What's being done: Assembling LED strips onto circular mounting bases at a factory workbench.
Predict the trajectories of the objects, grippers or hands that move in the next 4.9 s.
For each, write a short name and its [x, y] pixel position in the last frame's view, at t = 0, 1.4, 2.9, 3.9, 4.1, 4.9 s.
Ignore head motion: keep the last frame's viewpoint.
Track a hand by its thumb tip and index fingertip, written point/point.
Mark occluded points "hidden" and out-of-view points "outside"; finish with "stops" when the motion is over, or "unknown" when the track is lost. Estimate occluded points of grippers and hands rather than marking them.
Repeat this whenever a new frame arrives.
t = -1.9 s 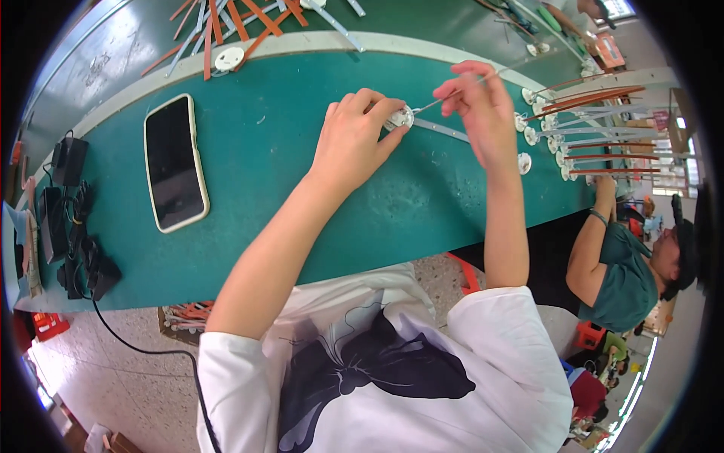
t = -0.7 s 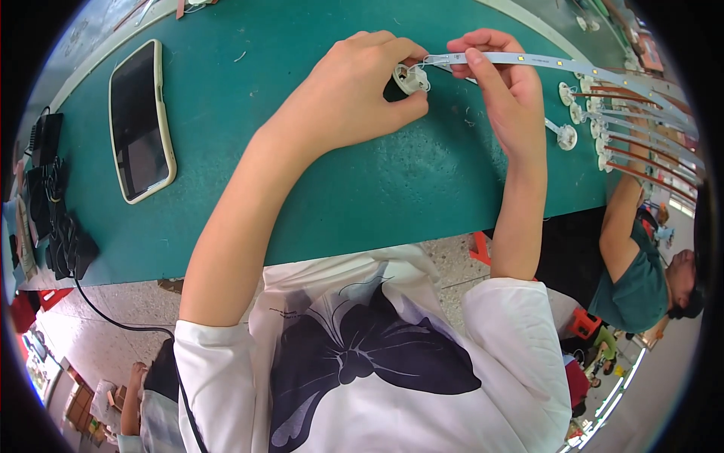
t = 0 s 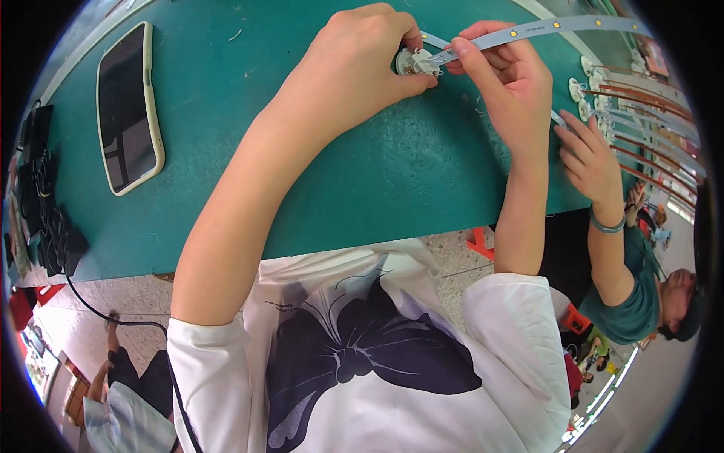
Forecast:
LED strip with round white base: [543, 26] [550, 21] [627, 85] stops
LED strip with round white base: hidden hidden outside outside [566, 17] [549, 8]
left hand: [426, 79]/[410, 50] [434, 71]/[418, 40] [429, 84]/[430, 29] [421, 42]/[413, 24] [420, 42]/[420, 15] [422, 54]/[404, 12]
right hand: [461, 47]/[462, 32] [444, 50]/[446, 40] outside [433, 14]/[419, 12] [495, 2]/[472, 3] [443, 18]/[446, 15]

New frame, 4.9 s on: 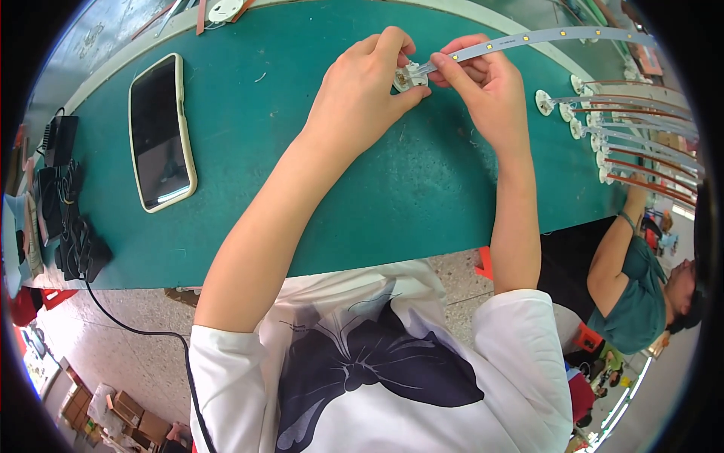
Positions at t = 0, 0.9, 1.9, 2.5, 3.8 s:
LED strip with round white base: [532, 37] [491, 37] [466, 37] [457, 37] [450, 46]

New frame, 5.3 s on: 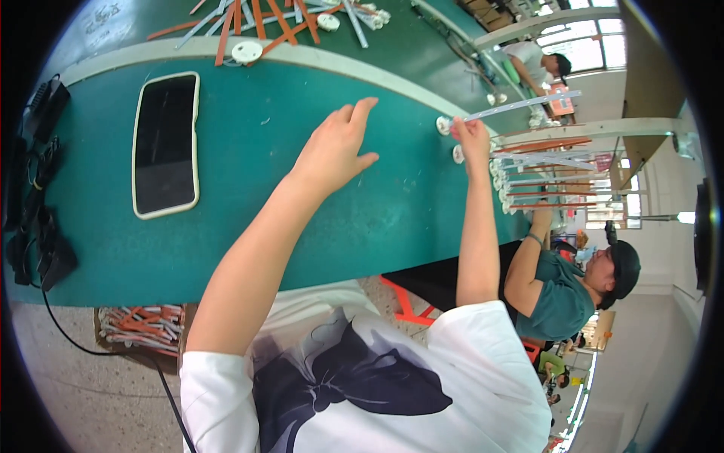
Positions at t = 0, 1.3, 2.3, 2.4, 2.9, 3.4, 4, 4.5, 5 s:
LED strip with round white base: [515, 105] [522, 119] [530, 161] [530, 161] [530, 161] [483, 187] [463, 214] stops
LED strip with round white base: hidden hidden [353, 5] [351, 3] [420, 39] [415, 95] [400, 55] [472, 91] [451, 88]
right hand: [459, 117]/[460, 123] [464, 129]/[464, 127] [357, 27]/[367, 20] [361, 32]/[367, 26] [472, 80]/[476, 75] [469, 196]/[472, 192] [409, 94]/[412, 85] [509, 107]/[505, 100] [387, 114]/[380, 111]

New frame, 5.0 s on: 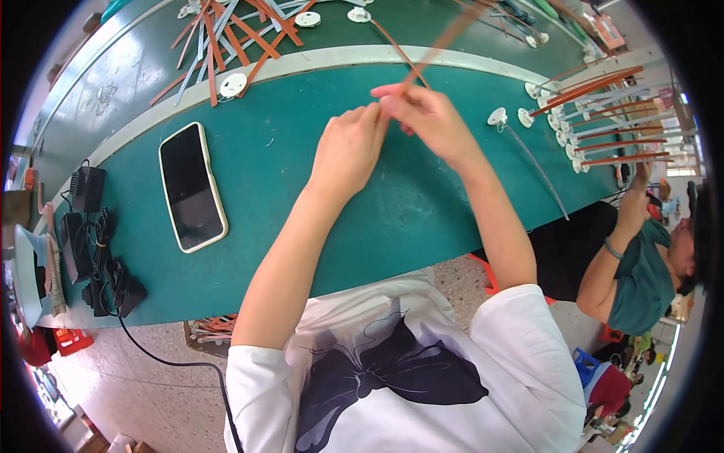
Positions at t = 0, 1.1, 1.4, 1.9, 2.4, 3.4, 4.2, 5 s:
LED strip with round white base: [439, 48] [446, 80] [426, 86] [425, 85] [420, 85] [408, 85] [368, 102] [425, 95]
left hand: [380, 120]/[377, 124] [387, 151]/[377, 118] [386, 144]/[371, 116] stops
right hand: [390, 98]/[386, 96] [404, 104]/[400, 98] [403, 112]/[398, 105] [405, 110]/[401, 101] [399, 113]/[398, 102] [398, 116]/[396, 106] [393, 97]/[394, 92] [406, 98]/[406, 91]

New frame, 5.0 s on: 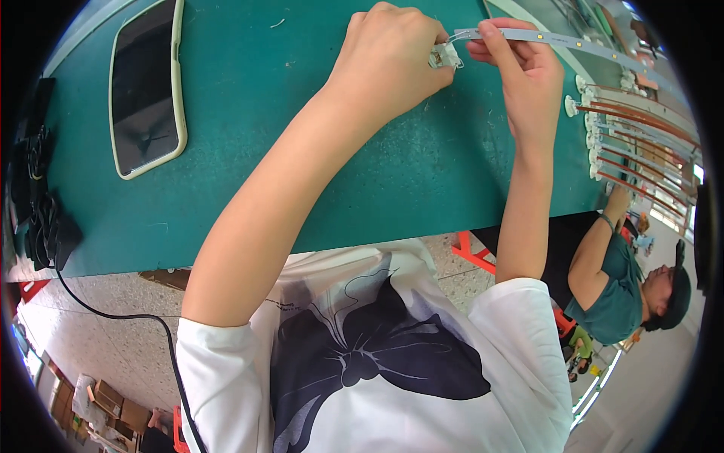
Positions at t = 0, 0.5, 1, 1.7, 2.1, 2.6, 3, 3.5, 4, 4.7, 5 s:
LED strip with round white base: [566, 42] [555, 34] [553, 33] [541, 24] [548, 27] [541, 34] [546, 34] [633, 58] [635, 66] [514, 14] [514, 14]
LED strip with round white base: [489, 9] [489, 9] [489, 9] [489, 9] [489, 9] [489, 9] [489, 9] [489, 9] [489, 9] [504, 7] [526, 14]
left hand: [450, 66]/[439, 48] [449, 64]/[437, 48] [449, 63]/[437, 48] [449, 60]/[436, 48] [454, 60]/[441, 47] [450, 62]/[435, 48] [445, 64]/outside [450, 64]/outside [436, 72]/outside [439, 54]/outside [436, 44]/outside
right hand: [485, 29]/[482, 22] [479, 40]/[480, 35] [475, 42]/[478, 36] [473, 42]/[478, 47] [480, 38]/[481, 45] [470, 43]/[477, 49] [468, 44]/[474, 49] [540, 35]/[539, 38] [565, 53]/[568, 58] [534, 74]/[535, 63] [575, 77]/[570, 61]

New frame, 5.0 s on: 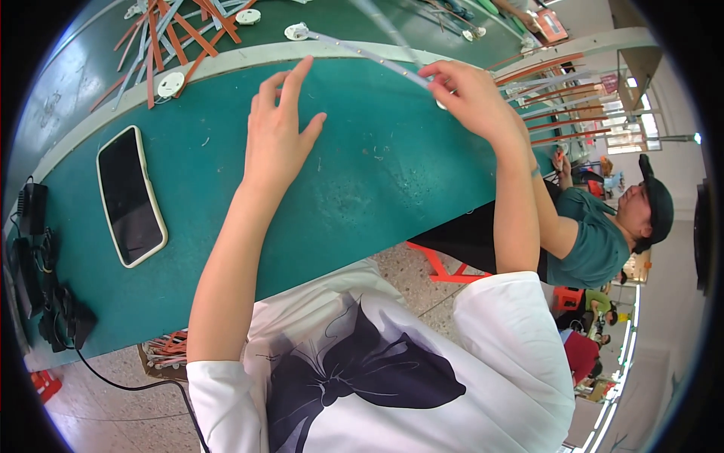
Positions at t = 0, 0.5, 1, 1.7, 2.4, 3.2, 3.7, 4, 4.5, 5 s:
LED strip with round white base: [373, 57] [407, 43] [347, 66] [403, 55] [410, 69] [389, 61] [381, 59] [379, 58] [389, 55] [390, 56]
left hand: [316, 116]/[308, 62] [318, 110]/[303, 58] [325, 99]/[318, 98] [322, 128]/[305, 112] [326, 135]/[309, 114] stops
right hand: [434, 82]/[428, 71] [488, 62]/[479, 55] [367, 89]/[367, 79] [354, 76]/[336, 80] [343, 98]/[340, 97] [338, 101]/[339, 95] [331, 105]/[336, 99] [328, 107]/[334, 102] stops

